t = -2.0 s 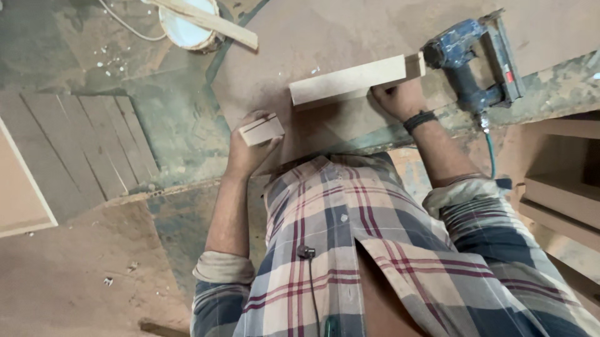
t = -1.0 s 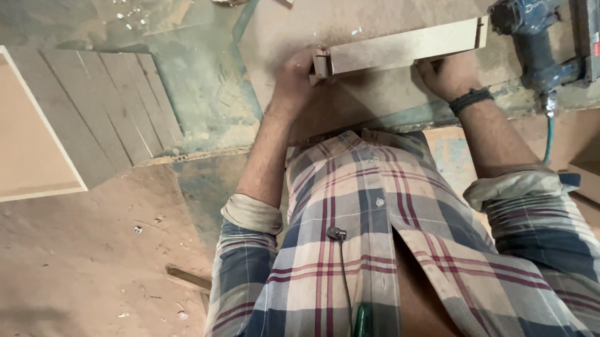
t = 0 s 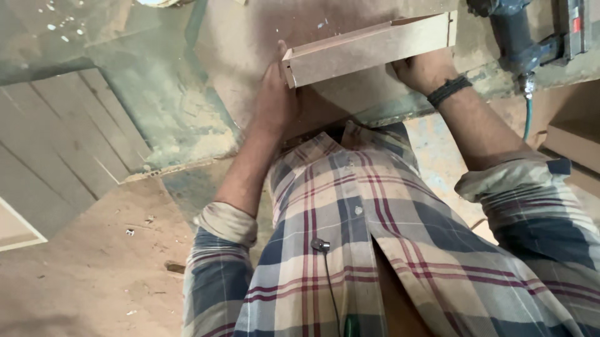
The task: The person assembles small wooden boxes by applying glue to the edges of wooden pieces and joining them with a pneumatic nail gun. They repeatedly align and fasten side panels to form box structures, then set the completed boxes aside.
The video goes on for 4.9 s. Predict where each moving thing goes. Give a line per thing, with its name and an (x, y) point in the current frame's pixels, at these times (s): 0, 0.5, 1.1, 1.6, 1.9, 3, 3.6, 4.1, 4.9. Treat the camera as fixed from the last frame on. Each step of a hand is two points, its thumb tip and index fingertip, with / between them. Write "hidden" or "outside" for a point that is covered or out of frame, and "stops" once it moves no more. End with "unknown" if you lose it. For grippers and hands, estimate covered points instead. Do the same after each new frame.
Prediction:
shallow wooden box: (369, 49) (378, 52) (360, 58) (370, 57) (362, 61) (389, 23) (399, 38) (399, 27) (398, 22)
blue pneumatic nail gun: (525, 28) (525, 28) (525, 28) (525, 28) (525, 28) (525, 28) (525, 28) (525, 28) (534, 8)
grooved wooden side panel: (288, 68) (296, 72) (283, 77) (288, 82) (284, 79) hidden hidden hidden hidden
grooved wooden side panel: (451, 29) (456, 33) (442, 39) (447, 42) (447, 42) hidden hidden hidden hidden
left hand: (292, 82)/(280, 42) (305, 95)/(277, 39) (291, 81)/(286, 42) (274, 38)/(288, 9) (266, 43)/(282, 10) (360, 91)/(362, 63) (385, 115)/(392, 97) (374, 110)/(384, 99) (386, 108)/(387, 101)
right hand: (390, 50)/(393, 22) (396, 61)/(402, 8) (397, 56)/(390, 28) unknown

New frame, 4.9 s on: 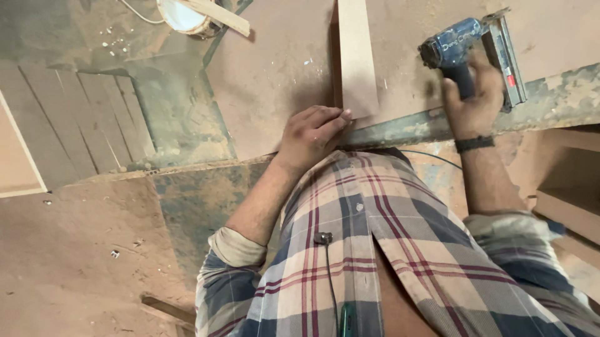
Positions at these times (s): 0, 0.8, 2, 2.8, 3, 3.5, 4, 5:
shallow wooden box: (354, 56) (349, 55) (357, 74) (350, 77) (350, 78) (335, 67) (321, 54) (361, 47)
blue pneumatic nail gun: (471, 64) (457, 138) (444, 155) (418, 158) (415, 158) (488, 96) (460, 64) (460, 64)
left hand: (348, 123)/(347, 116) (347, 119)/(348, 116) (360, 125)/(363, 114) (363, 124)/(349, 92) (362, 124)/(346, 91) (355, 125)/(340, 87) (316, 104)/(284, 71) (361, 116)/(365, 103)
right hand: (440, 84)/(467, 59) (468, 130)/(453, 137) (458, 161)/(437, 160) (438, 163)/(422, 168) (433, 163)/(421, 167) (488, 90)/(496, 101) (382, 78)/(376, 72) (379, 111)/(376, 105)

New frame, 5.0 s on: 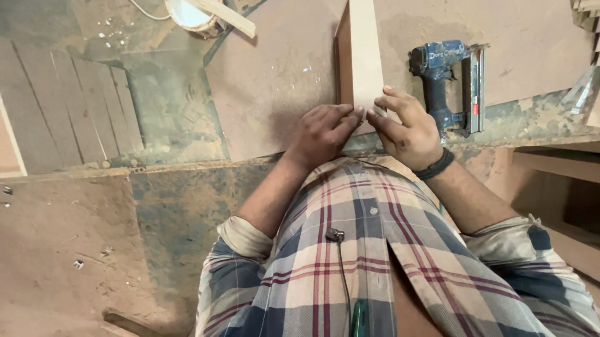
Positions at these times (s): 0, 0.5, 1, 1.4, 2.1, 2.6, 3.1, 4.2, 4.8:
shallow wooden box: (360, 58) (364, 60) (364, 58) (349, 62) (359, 58) (361, 60) (357, 65) stops
blue pneumatic nail gun: (446, 86) (446, 86) (446, 86) (446, 86) (447, 82) (428, 133) (447, 158) (447, 154) (455, 154)
left hand: (356, 124)/(361, 111) (355, 124)/(363, 115) (364, 126)/(380, 105) (367, 124)/(381, 107) (364, 119)/(367, 111) (360, 123)/(365, 111) (363, 129)/(366, 103) (367, 127)/(368, 111) (367, 124)/(368, 112)
right hand: (374, 120)/(371, 113) (379, 121)/(380, 112) outside (344, 17)/outside (427, 104)/(464, 65) (427, 125)/(431, 131) (473, 166)/(445, 182) (466, 154)/(443, 168) (479, 153)/(452, 162)

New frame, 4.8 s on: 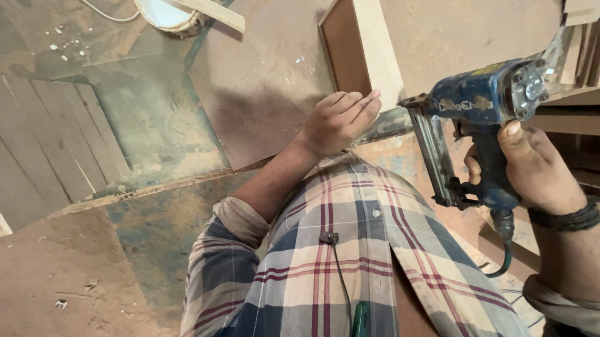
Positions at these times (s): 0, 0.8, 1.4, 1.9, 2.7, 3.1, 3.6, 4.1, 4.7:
shallow wooden box: (362, 51) (380, 33) (351, 4) outside outside outside outside outside outside
blue pneumatic nail gun: (476, 129) (447, 57) stops
grooved wooden side panel: hidden hidden (393, 52) (388, 41) (381, 33) (380, 25) (377, 26) (362, 32) (349, 39)
left hand: (376, 109)/(377, 97) (387, 69)/(367, 12) (356, 1)/outside outside (355, 8)/outside (391, 36)/outside (388, 35)/outside (373, 35)/(369, 1) (372, 47)/(376, 16)
right hand: (504, 127)/(467, 137) (343, 124)/(337, 107) (373, 58)/(385, 36) (373, 51)/(378, 41) (370, 47)/(378, 33) (365, 44)/(368, 26) (358, 50)/(370, 31) (350, 49)/(357, 32) (349, 55)/(353, 23)

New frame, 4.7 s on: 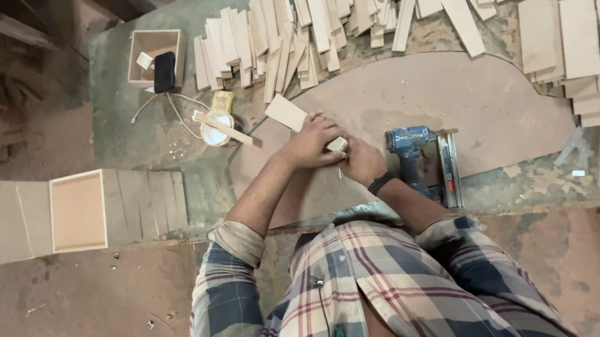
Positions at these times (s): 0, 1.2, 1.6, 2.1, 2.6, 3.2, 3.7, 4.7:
shallow wooden box: (306, 126) (328, 117) (342, 121) (338, 133) (339, 135) (340, 171) (340, 169) (327, 171)
grooved wooden side panel: (342, 148) (375, 141) (376, 146) (352, 185) (332, 183) (341, 224) (341, 223) hidden
left hand: (342, 157)/(345, 136) (365, 142)/(374, 122) (353, 125)/(360, 122) (328, 156)/(334, 136) (325, 187)/(330, 172) (332, 210)/(333, 207) (330, 223)/(327, 194) (340, 224)/(337, 201)
right hand: (342, 159)/(345, 137) (355, 153)/(365, 146) (353, 163)/(363, 152) (341, 187)/(344, 176) (341, 188)/(336, 177) (347, 215)/(344, 203) (357, 218)/(356, 187) (326, 160)/(330, 128)

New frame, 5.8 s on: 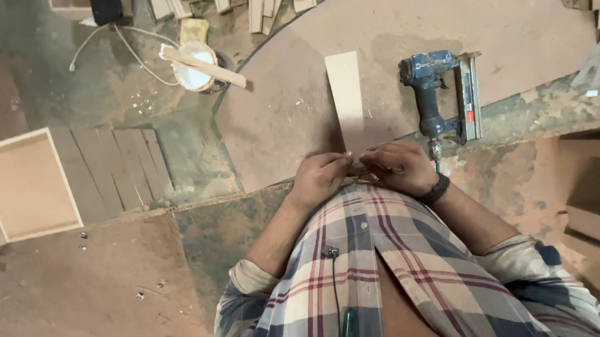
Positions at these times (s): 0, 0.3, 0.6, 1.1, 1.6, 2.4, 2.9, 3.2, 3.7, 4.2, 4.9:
shallow wooden box: (346, 108) (350, 106) (351, 105) (348, 103) (345, 91) (350, 91) (353, 88) (349, 90) stops
blue pneumatic nail gun: (439, 94) (439, 94) (439, 94) (439, 94) (439, 94) (444, 91) (454, 109) (439, 157) (440, 163) stops
left hand: (349, 167)/(349, 159) (350, 166)/(354, 156) (350, 166)/(358, 154) (361, 170)/(363, 149) (352, 161)/(356, 150) (361, 148)/(360, 142) (369, 145)/(369, 139) (362, 149)/(367, 139) (366, 144)/(370, 130) (374, 147)/(364, 112) (375, 147)/(365, 113)
right hand: (365, 170)/(364, 157) (372, 165)/(367, 155) (374, 161)/(369, 156) (377, 157)/(371, 150) (385, 156)/(382, 149) (414, 126)/(434, 101) (444, 132)/(465, 115) (431, 154)/(441, 169) (446, 170)/(436, 189) (444, 168)/(441, 192) (449, 165)/(444, 187)

